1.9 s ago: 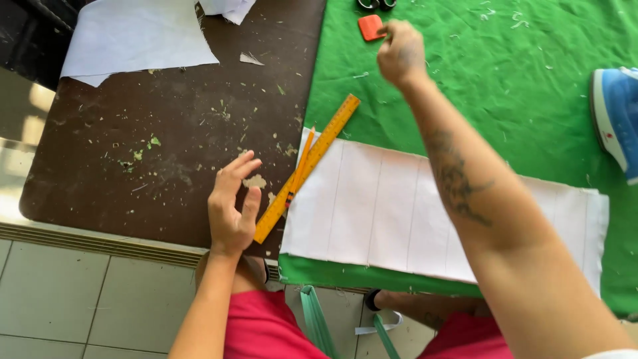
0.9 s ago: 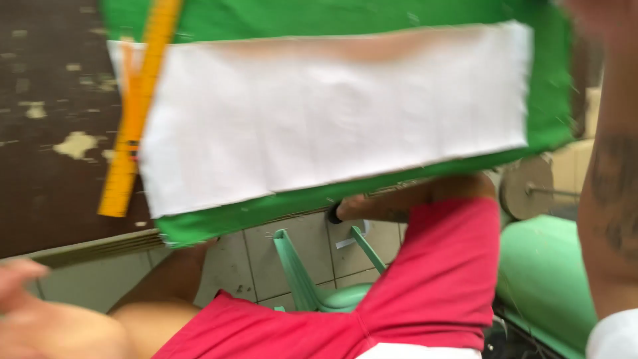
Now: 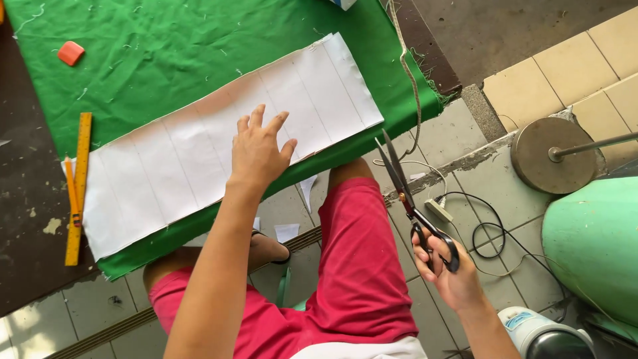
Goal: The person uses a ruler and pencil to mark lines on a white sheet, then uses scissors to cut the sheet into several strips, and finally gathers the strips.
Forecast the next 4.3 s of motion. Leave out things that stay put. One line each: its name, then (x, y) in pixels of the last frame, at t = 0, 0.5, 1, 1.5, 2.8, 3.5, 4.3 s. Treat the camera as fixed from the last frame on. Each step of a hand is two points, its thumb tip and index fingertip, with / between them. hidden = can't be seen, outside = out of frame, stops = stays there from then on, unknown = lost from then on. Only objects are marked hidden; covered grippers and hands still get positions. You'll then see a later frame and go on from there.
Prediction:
black scissors: (413, 211) (403, 183) (387, 164) (389, 160) (372, 130) (364, 115) (352, 91)
right hand: (433, 241)/(416, 241) (420, 209)/(408, 215) (396, 196)/(394, 198) (394, 190)/(393, 193) (375, 161)/(378, 167) (365, 147)/(368, 152) (354, 119)/(357, 126)

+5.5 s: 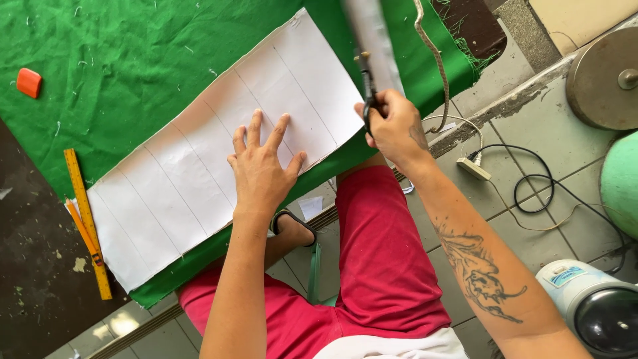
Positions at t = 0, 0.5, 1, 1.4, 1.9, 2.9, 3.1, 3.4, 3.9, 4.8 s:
black scissors: (365, 70) (410, 230) (388, 217) (371, 199) (372, 198) (356, 185) (363, 192) (353, 179) (344, 162) (334, 146)
right hand: (356, 109)/(361, 113) (433, 267)/(422, 264) (403, 248)/(398, 250) (384, 238)/(390, 242) (383, 239)/(389, 241) (368, 226)/(370, 228) (374, 233)/(375, 235) (360, 216)/(362, 219) (351, 200)/(355, 201) (341, 181)/(346, 184)

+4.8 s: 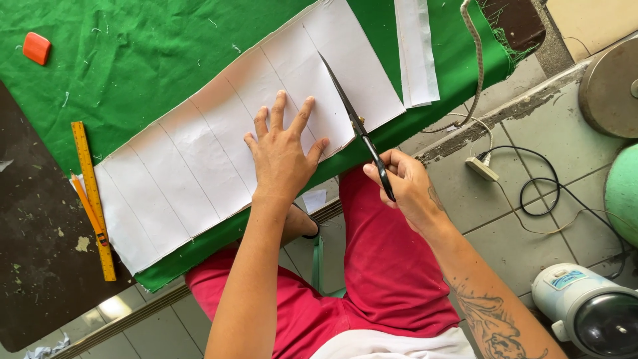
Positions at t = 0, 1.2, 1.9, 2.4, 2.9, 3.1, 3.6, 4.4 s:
black scissors: (360, 130) (347, 109) (340, 93) (365, 156) (364, 174) (363, 177) (402, 229) (353, 211)
left hand: (325, 141)/(311, 101) (326, 141)/(312, 100) (327, 140)/(312, 100) (326, 142)/(309, 99) (269, 167)/(235, 107) (261, 184)/(227, 117) (260, 185)/(229, 120) (260, 187)/(230, 121)
right hand: (366, 167)/(369, 170) (345, 139)/(349, 143) (338, 127)/(341, 131) (374, 192)/(377, 198) (377, 208)/(380, 211) (378, 214)/(382, 217) (423, 270)/(410, 268) (362, 253)/(364, 251)

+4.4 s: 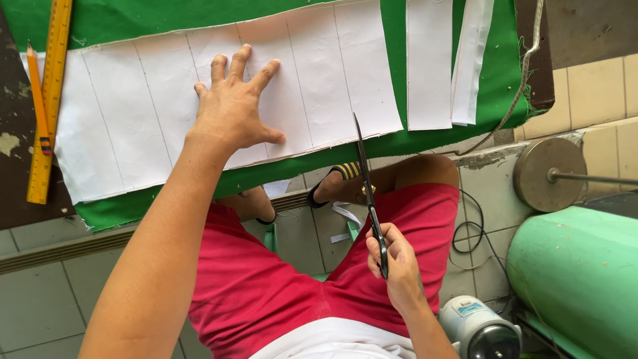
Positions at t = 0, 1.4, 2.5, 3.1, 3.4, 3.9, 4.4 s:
black scissors: (370, 197) (363, 172) (361, 137) (355, 118) (353, 118) (355, 93) (354, 89)
right hand: (370, 239)/(369, 239) (358, 212)/(358, 213) (351, 173)/(352, 177) (346, 151)/(348, 160) (344, 152)/(345, 160) (346, 124)/(348, 133) (346, 114)/(348, 126)

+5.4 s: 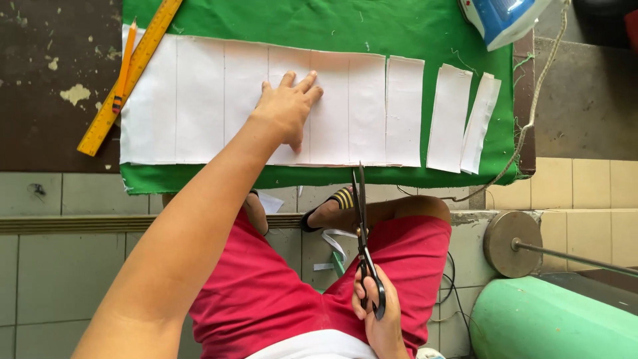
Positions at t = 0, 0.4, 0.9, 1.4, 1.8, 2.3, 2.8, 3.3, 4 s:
black scissors: (363, 241) (355, 216) (356, 207) (359, 204) (356, 191) (357, 174) (361, 166) (358, 154) (361, 137)
right hand: (368, 277)/(354, 280) (350, 252)/(351, 257) (350, 244)/(351, 248) (354, 240)/(356, 249) (348, 226)/(348, 231) (347, 205)/(351, 215) (352, 195)/(355, 207) (345, 182)/(349, 191) (350, 158)/(352, 171)

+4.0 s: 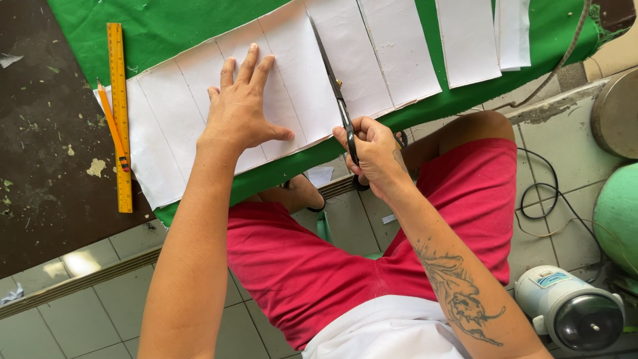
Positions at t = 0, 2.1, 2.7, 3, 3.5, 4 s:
black scissors: (339, 96) (324, 241) (347, 240) (363, 245) (348, 232) (330, 205)
left hand: (292, 140)/(271, 56) (294, 138)/(275, 63) (279, 132)/(252, 53) (231, 162)/(210, 93) (229, 175)/(222, 109) (229, 174)/(223, 109)
right hand: (334, 127)/(345, 138) (329, 254)/(334, 252) (374, 277)/(375, 274) (372, 292)/(368, 285) (359, 268)/(349, 271) (338, 246)/(334, 246)

